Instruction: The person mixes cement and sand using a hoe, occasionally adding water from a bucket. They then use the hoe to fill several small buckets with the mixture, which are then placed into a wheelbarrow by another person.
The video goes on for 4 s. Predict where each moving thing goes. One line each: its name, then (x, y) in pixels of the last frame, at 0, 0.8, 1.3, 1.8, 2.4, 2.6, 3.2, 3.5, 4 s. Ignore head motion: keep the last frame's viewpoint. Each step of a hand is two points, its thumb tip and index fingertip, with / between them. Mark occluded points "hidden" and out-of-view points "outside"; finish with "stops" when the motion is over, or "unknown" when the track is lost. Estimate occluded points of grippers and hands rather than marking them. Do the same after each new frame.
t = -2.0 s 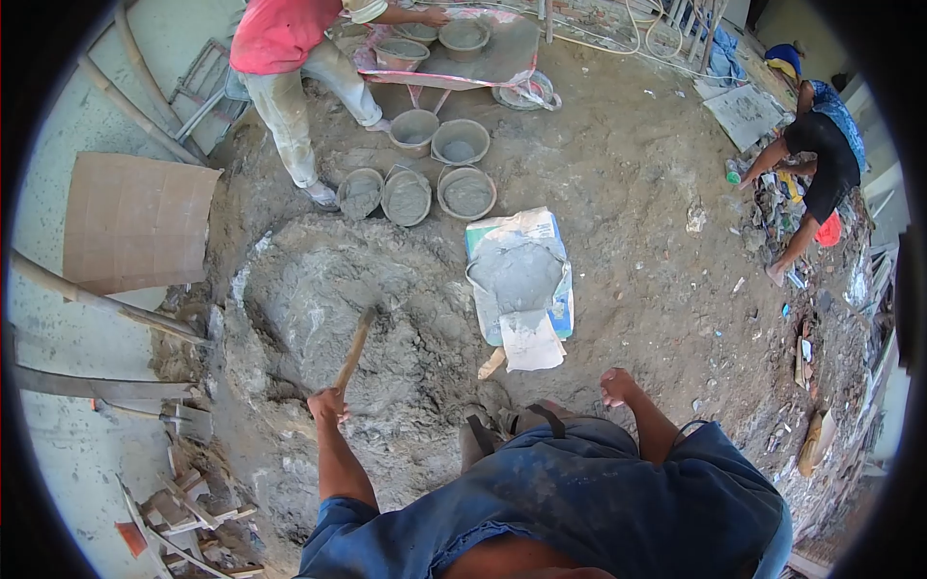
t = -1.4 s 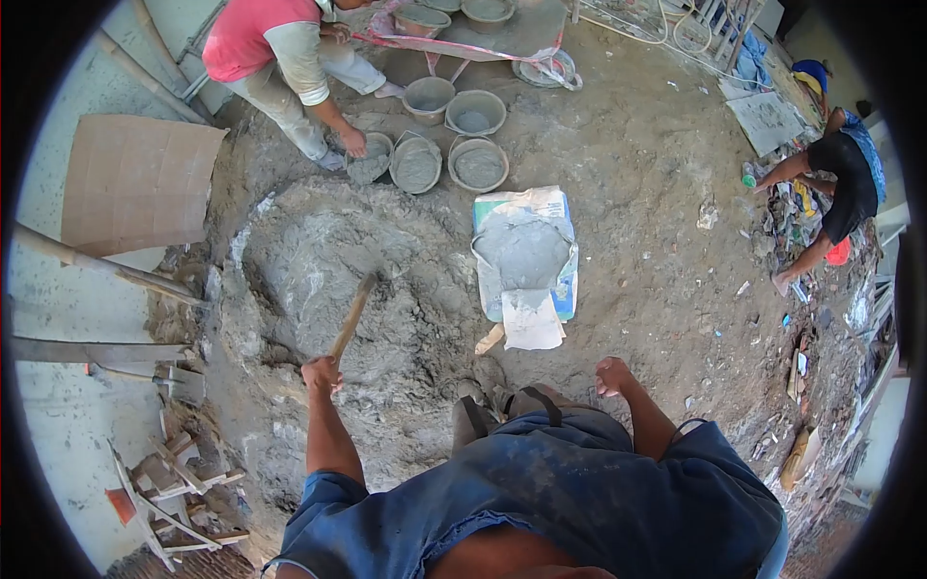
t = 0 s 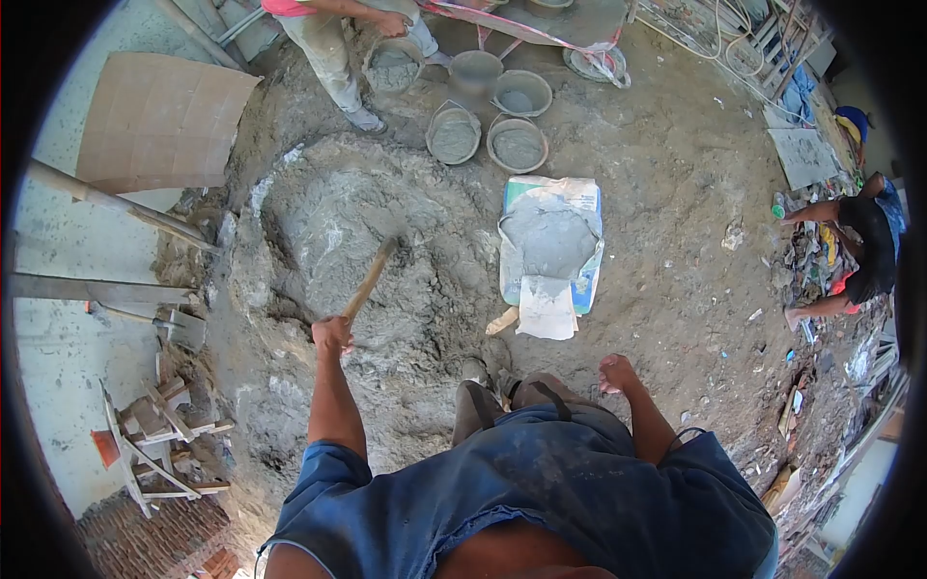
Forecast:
right hand: (600, 365)/(601, 362) (616, 378)/(616, 374) (604, 399)/(605, 394) (595, 412)/(595, 409) (580, 414)/(578, 413) (576, 418)/(574, 416) (580, 408)/(578, 407) stops

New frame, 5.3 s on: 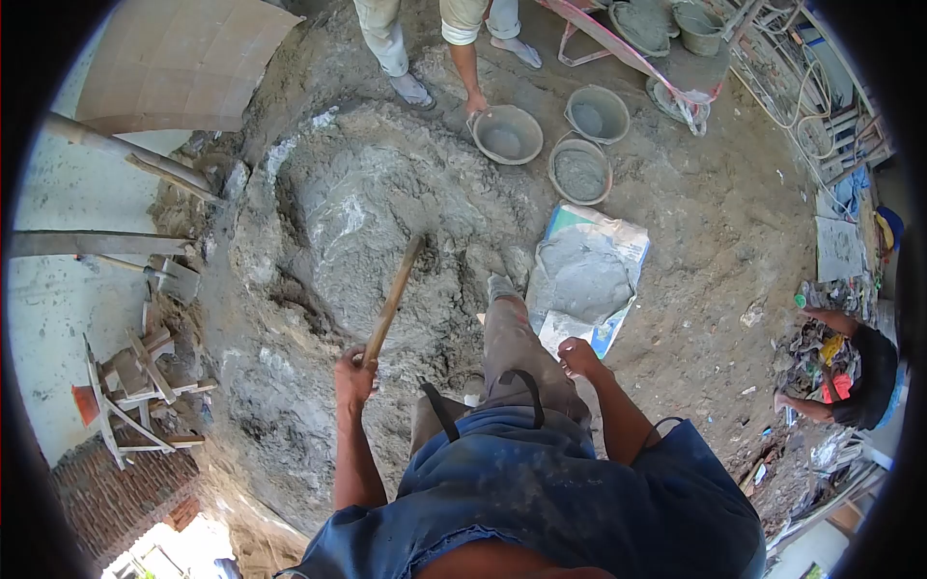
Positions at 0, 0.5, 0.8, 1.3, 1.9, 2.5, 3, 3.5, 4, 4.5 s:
wooden-handled hoe: (392, 300) (393, 278) (395, 303) (403, 294) (448, 298) (402, 305) (452, 266) (378, 340) (368, 360) (361, 339)
left hand: (374, 355)/(366, 344) (377, 362)/(369, 357) (399, 394)/(380, 381) (426, 416)/(419, 415) (400, 464)/(396, 460) (355, 401)/(354, 391) (387, 369)/(386, 360) (372, 480)/(367, 476) (394, 484)/(396, 474) (415, 431)/(412, 429)
right hand: (559, 349)/(558, 347) (489, 240)/(490, 239) (404, 287)/(423, 285) (379, 293)/(384, 289) (413, 302)/(418, 302) (413, 272)/(417, 274) (453, 238)/(457, 243) (349, 350)/(354, 346) (364, 354)/(366, 354) (349, 329)/(350, 329)

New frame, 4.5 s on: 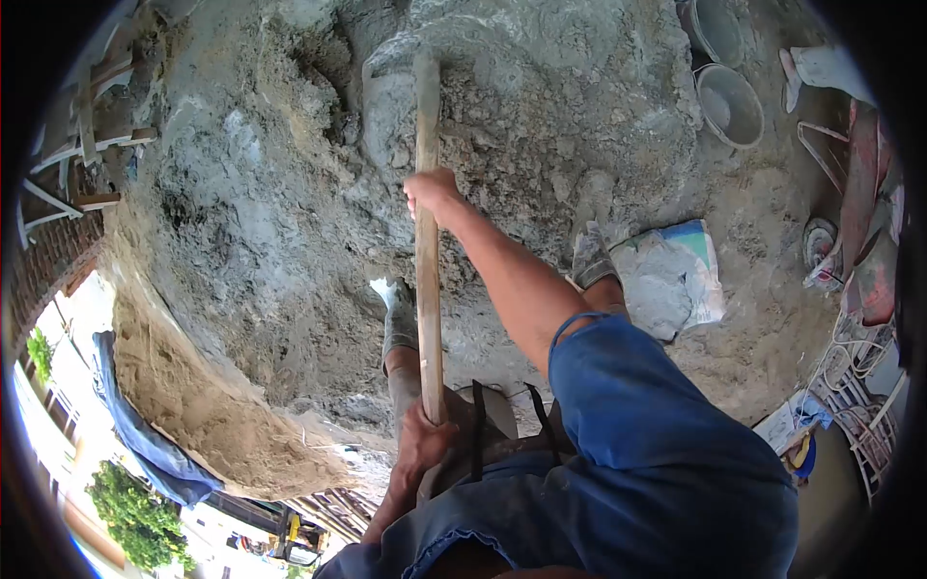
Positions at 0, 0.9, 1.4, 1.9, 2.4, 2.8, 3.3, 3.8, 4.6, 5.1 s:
wooden-handled hoe: (427, 224) (451, 229) (471, 198) (460, 92) (571, 184) (531, 150) (470, 266) (452, 161) (464, 216) (442, 291)
left hand: (448, 420)/(440, 409) (377, 427)/(375, 413) (542, 379)/(532, 376) (508, 260)/(503, 251) (563, 407)/(559, 393) (493, 343)/(486, 331) (374, 483)/(370, 473) (421, 323)/(417, 314) (339, 349)/(343, 326) (326, 475)/(318, 465)
right hand: (408, 184)/(409, 186) (428, 222)/(440, 220) (453, 185)/(455, 177) (416, 61)/(423, 63) (547, 200)/(553, 198) (518, 108)/(520, 111) (427, 284)/(437, 289) (442, 100)/(448, 104) (488, 172)/(493, 176) (403, 291)/(413, 292)

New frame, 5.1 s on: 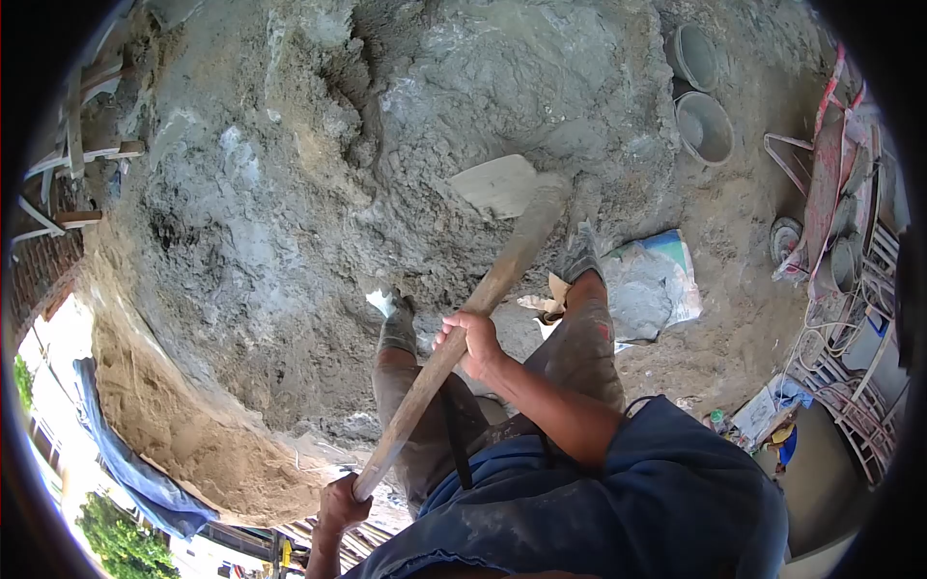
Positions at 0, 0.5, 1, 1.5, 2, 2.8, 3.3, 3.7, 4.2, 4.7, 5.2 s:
wooden-handled hoe: (478, 307) (578, 147) (557, 265) (792, 234) (768, 203) (553, 210) (741, 202) (816, 231) (705, 211) (460, 281) (476, 270)
left hand: (371, 491)/(360, 483) (519, 279)/(504, 262) (592, 424)/(545, 350) unknown
right hand: (447, 309)/(455, 310) (590, 89)/(590, 92) (527, 181)/(529, 184) (714, 172)/(715, 178) (760, 162)/(758, 164) (556, 144)/(559, 147) (667, 148)/(667, 153) (784, 170)/(783, 173) (722, 169)/(721, 173) (438, 276)/(448, 273) (460, 239)/(466, 240)

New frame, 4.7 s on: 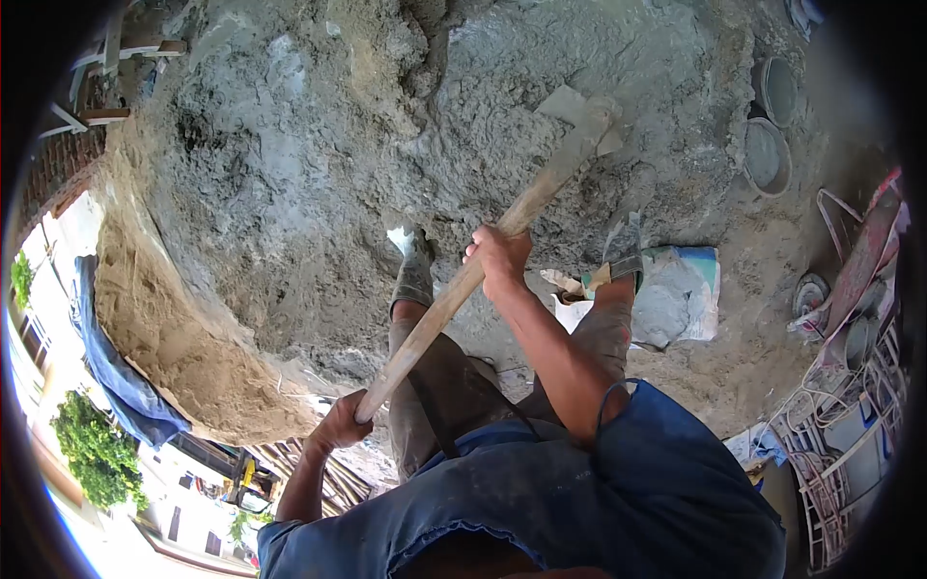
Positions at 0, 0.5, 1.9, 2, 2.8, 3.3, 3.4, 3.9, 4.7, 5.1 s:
wooden-handled hoe: (500, 236) (520, 228) (879, 272) (887, 262) (766, 182) (591, 246) (656, 241) (873, 261) (772, 203) (533, 217)
left hand: (370, 417)/(372, 406) (445, 432)/(442, 406) unknown
right hand: (479, 224)/(491, 224) (510, 192)/(516, 194) (828, 185)/(825, 187) (852, 183)/(850, 185) (782, 151)/(783, 155) (569, 162)/(573, 166) (609, 154)/(613, 158) (825, 162)/(825, 166) (793, 170)/(794, 172) (529, 172)/(533, 172)

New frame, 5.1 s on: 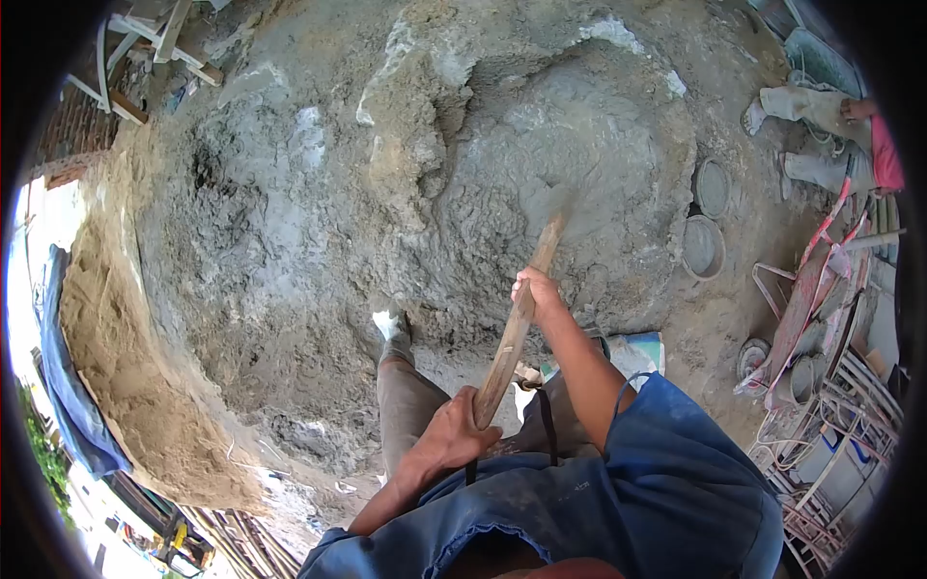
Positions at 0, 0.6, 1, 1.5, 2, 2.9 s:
wooden-handled hoe: (524, 301) (546, 252) (543, 217) (497, 157) (449, 132) (327, 131)
left hand: (500, 428)/(477, 399) (217, 436)/(210, 427) (165, 350)/(168, 333) (127, 168)/(139, 157) outside (283, 16)/(302, 23)
right hand: (519, 269)/(522, 269) (548, 264)/(545, 275) (547, 228)/(547, 239) (450, 177)/(460, 191) (360, 144)/(381, 154) (173, 231)/(167, 225)

